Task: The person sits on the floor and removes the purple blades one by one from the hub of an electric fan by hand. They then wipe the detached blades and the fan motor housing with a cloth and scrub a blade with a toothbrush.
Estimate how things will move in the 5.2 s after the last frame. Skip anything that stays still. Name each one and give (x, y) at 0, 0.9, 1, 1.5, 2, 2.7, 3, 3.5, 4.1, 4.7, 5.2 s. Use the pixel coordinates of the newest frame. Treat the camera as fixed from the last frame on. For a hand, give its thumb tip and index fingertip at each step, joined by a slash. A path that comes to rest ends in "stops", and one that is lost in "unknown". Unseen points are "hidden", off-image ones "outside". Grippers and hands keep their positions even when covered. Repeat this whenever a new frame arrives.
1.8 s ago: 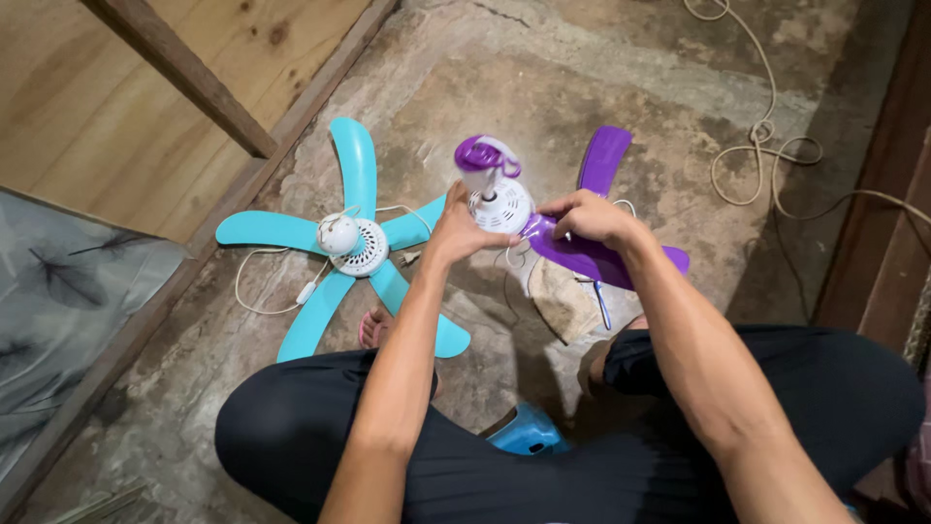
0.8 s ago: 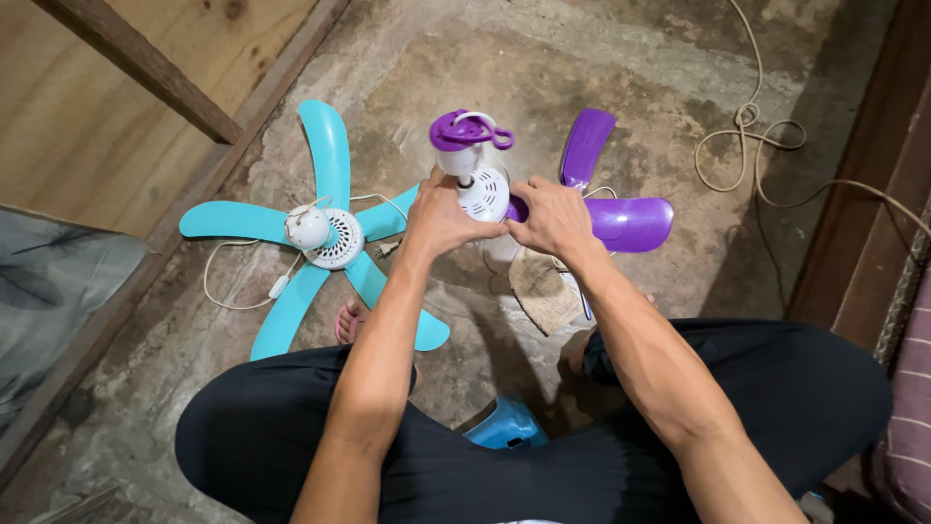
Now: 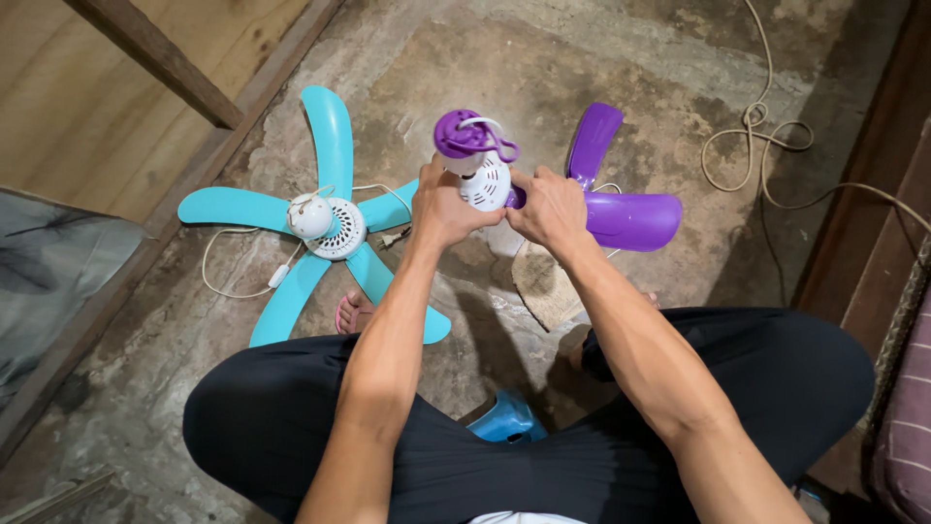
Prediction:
white and purple fan motor housing: (477, 169) (459, 171) (465, 171) (484, 173) (487, 182) (480, 177) (454, 172) (443, 192) (437, 195) (509, 187) (475, 173)
purple fan blade: (614, 220) (591, 134) (596, 130) (608, 126) (604, 125) (587, 139) stops
beige cloth: (547, 288) (547, 288) (547, 288) (547, 288) (547, 288) (539, 267) (559, 225) (496, 174) (496, 184) (569, 226) (527, 205)
left hand: (500, 215)/(473, 155) (492, 215)/(452, 170) (497, 213)/(458, 172) (513, 209)/(481, 175) (515, 215)/(481, 182) (513, 216)/(474, 180) (460, 150)/(478, 156) (449, 170)/(484, 161) (474, 203)/(466, 183) (531, 190)/(519, 175) (505, 174)/(487, 163)
right hand: (507, 210)/(503, 174) (585, 173)/(585, 165) (597, 166)/(593, 154) (599, 186)/(609, 180) (596, 173)/(600, 169) (533, 279)/(539, 273) (599, 192)/(582, 186) (493, 166)/(509, 136) (495, 152)/(481, 159) (561, 154)/(533, 155) (519, 199)/(516, 208)

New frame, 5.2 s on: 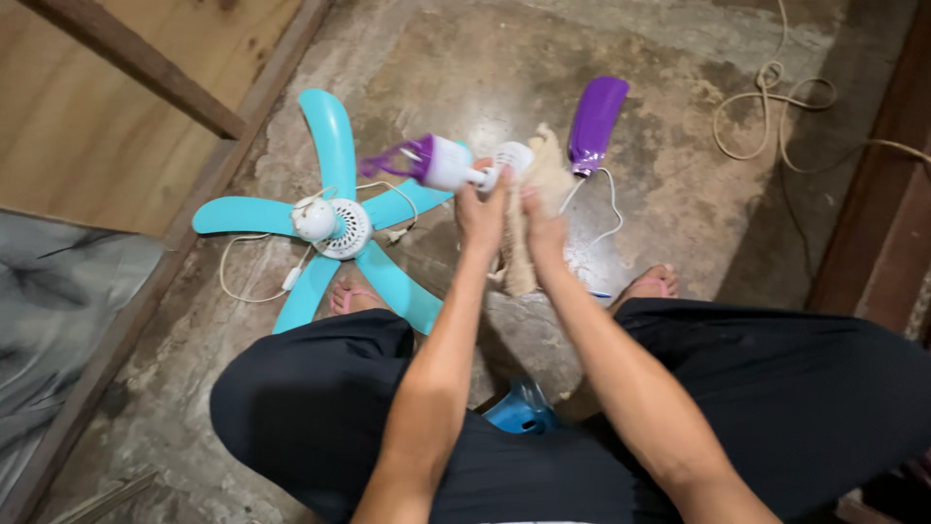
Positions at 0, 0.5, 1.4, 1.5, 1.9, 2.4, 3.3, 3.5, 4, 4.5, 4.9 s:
white and purple fan motor housing: (480, 169) (487, 190) (511, 223) (506, 198) (522, 225) (501, 174) (522, 217) (518, 203) (512, 217) (505, 182) (479, 165)
beige cloth: (535, 196) (524, 227) (555, 251) (542, 238) (551, 256) (538, 202) (563, 253) (546, 249) (554, 247) (541, 220) (536, 195)
left hand: (510, 168)/(492, 158) (514, 189)/(480, 162) (531, 226)/(526, 206) (527, 201)/(480, 178) (535, 225)/(512, 205) (517, 200)/(492, 199) (529, 222)/(523, 197) (527, 208)/(515, 195) (527, 205)/(524, 192) (521, 192)/(505, 190) (485, 170)/(490, 166)
right hand: (527, 192)/(524, 200) (529, 196)/(522, 196) (537, 206)/(530, 214) (540, 200)/(531, 206) (539, 207)/(531, 217) (534, 207)/(533, 205) (558, 209)/(543, 215) (542, 211)/(532, 220) (550, 208)/(542, 213) (541, 189)/(533, 198) (504, 209)/(518, 193)

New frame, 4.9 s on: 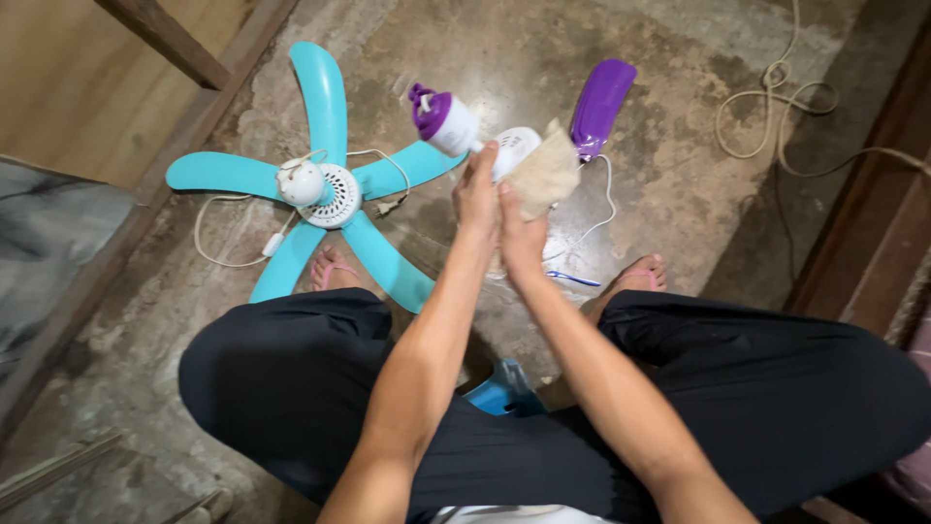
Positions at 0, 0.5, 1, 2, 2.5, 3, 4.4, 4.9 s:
white and purple fan motor housing: (483, 143) (496, 136) (511, 145) (542, 225) (534, 161) (578, 192) (475, 187) (487, 189)
beige cloth: (544, 175) (538, 208) (556, 157) (578, 156) (529, 176) (577, 166) (601, 201) (567, 209)
white power cord with switch and plug: (607, 204) (607, 204) (607, 204) (607, 204) (607, 204) hidden (537, 154) (539, 157)
left hand: (490, 148)/(494, 145) (523, 156)/(516, 146) (548, 208)/(537, 204) (540, 209)/(537, 186) (518, 166)/(506, 139) (496, 155)/(508, 143) (480, 167)/(462, 164) (479, 193)/(471, 192)
right hand: (507, 189)/(521, 175) (545, 178)/(530, 182) (538, 168)/(539, 154) (562, 144)/(574, 132) (575, 177)/(549, 147) (594, 173)/(576, 152) (615, 152)/(598, 155) (581, 166)/(563, 175)

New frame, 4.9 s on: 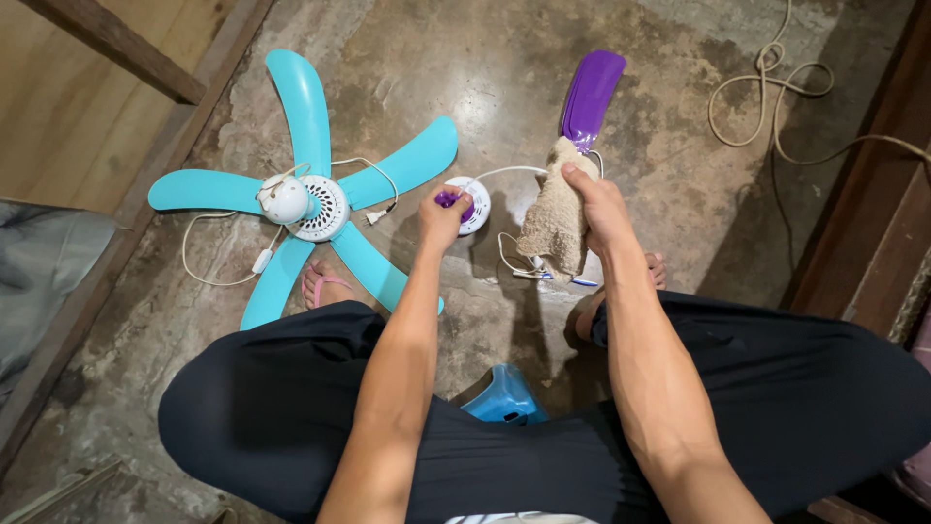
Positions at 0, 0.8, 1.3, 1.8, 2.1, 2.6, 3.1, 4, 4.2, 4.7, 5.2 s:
white and purple fan motor housing: (464, 205) (412, 277) stops
beige cloth: (557, 213) (567, 184) (537, 175) (536, 177) (536, 175) (545, 172) (593, 155) (541, 198) (535, 192) (588, 183) (571, 186)
white power cord with switch and plug: (516, 170) (480, 180) (502, 178) (506, 225) (500, 199) (488, 172) (514, 172) (523, 184) (518, 188) (518, 186) (522, 200)
left hand: (470, 197)/(461, 196) (407, 174)/(404, 159) (480, 179)/(481, 180) (504, 222)/(501, 182) (518, 208)/(532, 198) (457, 153)/(458, 184) (501, 167)/(509, 174) (535, 191)/(527, 178) (527, 190)/(522, 184) (516, 204)/(520, 185) (520, 220)/(516, 208)
right hand: (569, 169)/(551, 178) (562, 186)/(561, 183) (533, 190)/(534, 183) (537, 191)/(537, 183) (536, 187)/(535, 183) (545, 182)/(542, 172) (627, 158)/(618, 135) (546, 182)/(530, 174) (566, 171)/(530, 167) (625, 148)/(598, 137) (600, 149)/(576, 143)

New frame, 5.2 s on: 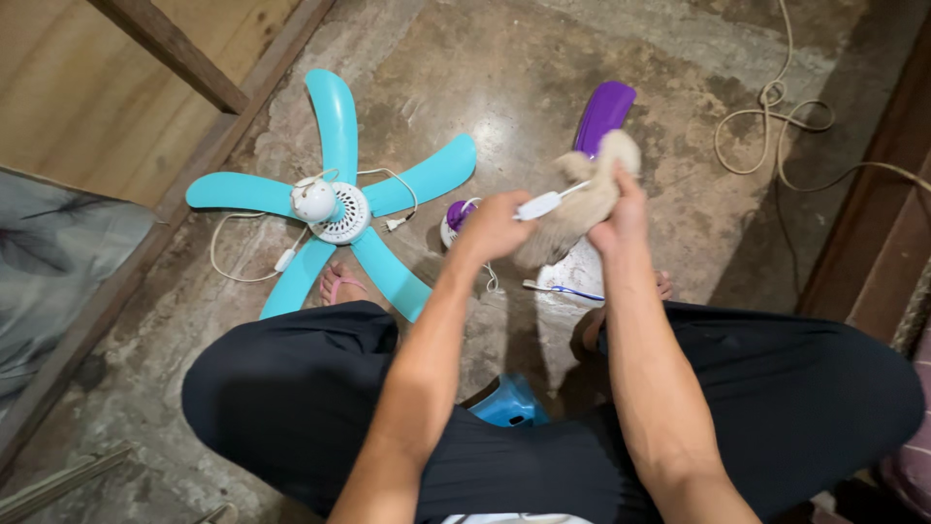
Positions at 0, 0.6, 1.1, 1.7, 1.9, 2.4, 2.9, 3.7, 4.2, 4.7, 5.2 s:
beige cloth: (588, 194) (581, 203) (562, 198) (554, 211) (587, 196) (539, 191) (580, 208) (554, 206) (557, 209) (582, 195) (548, 198)
white power cord with switch and plug: (540, 205) (544, 201) (517, 255) (527, 216) (555, 198) (537, 144) (524, 200) (529, 245) (525, 217) (541, 204) (523, 170)
left hand: (539, 222)/(536, 211) (536, 200)/(530, 215) (548, 199)/(534, 218) (552, 202)/(546, 207) (545, 200)/(540, 213) (536, 168)/(519, 152) (518, 170)/(516, 154) (537, 205)/(542, 196) (543, 204)/(546, 201) (545, 201)/(543, 200) (526, 175)/(524, 166)
right hand: (618, 160)/(595, 153) (622, 167)/(598, 164) (572, 174)/(550, 171) (571, 179)/(552, 174) (628, 162)/(599, 150) (538, 179)/(535, 170) (595, 181)/(586, 192) (558, 202)/(549, 189) (558, 193)/(551, 188) (597, 170)/(586, 164) (562, 185)/(537, 186)

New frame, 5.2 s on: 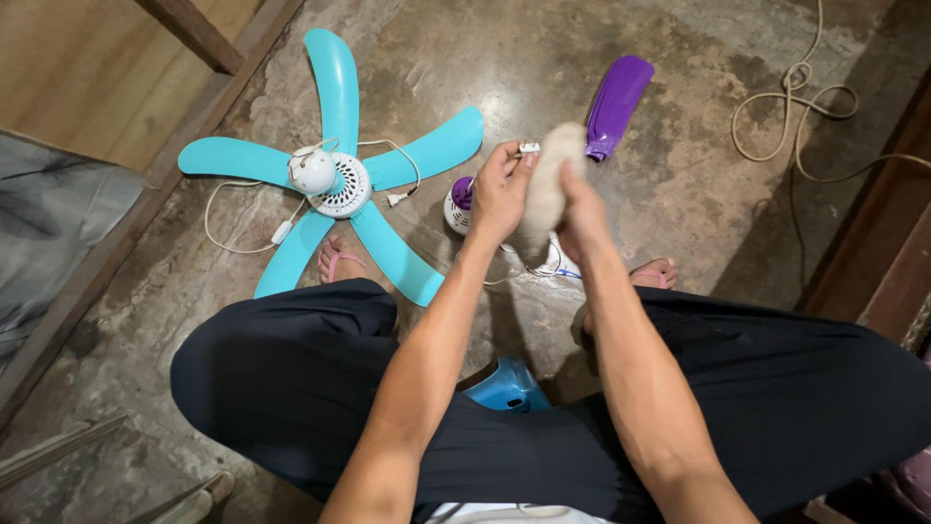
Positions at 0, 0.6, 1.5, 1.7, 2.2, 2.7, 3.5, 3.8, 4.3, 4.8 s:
white and purple fan motor housing: (461, 204) (461, 204) (501, 185) (523, 146) (526, 128) (514, 126) (514, 126) (514, 126) (514, 126) hidden
purple fan blade: (618, 105) (618, 105) (618, 105) (618, 105) (618, 105) (618, 105) (629, 96) (622, 88) (551, 79) (535, 94)
beige cloth: (553, 180) (567, 194) (586, 188) (581, 182) (616, 196) (630, 184) (645, 175) (645, 175) (646, 180) (604, 194)
white power cord with switch and plug: (528, 150) (466, 174) (545, 154) (553, 125) (558, 164) (564, 153) stops
left hand: (531, 156)/(529, 146) (318, 114)/(334, 120) (496, 151)/(495, 141) (519, 107)/(519, 95) (522, 97)/(530, 83) (545, 131)/(551, 107) (548, 204)/(550, 198) (563, 166)/(553, 165) (529, 125)/(532, 131) (517, 139)/(522, 141)
right hand: (568, 167)/(542, 168) (564, 190)/(555, 197) (593, 167)/(583, 168) (595, 157)/(583, 161) (641, 170)/(629, 176) (638, 185)/(662, 182) (608, 145)/(608, 142) (602, 141)/(605, 137) (610, 197)/(623, 189) (628, 181)/(620, 178)

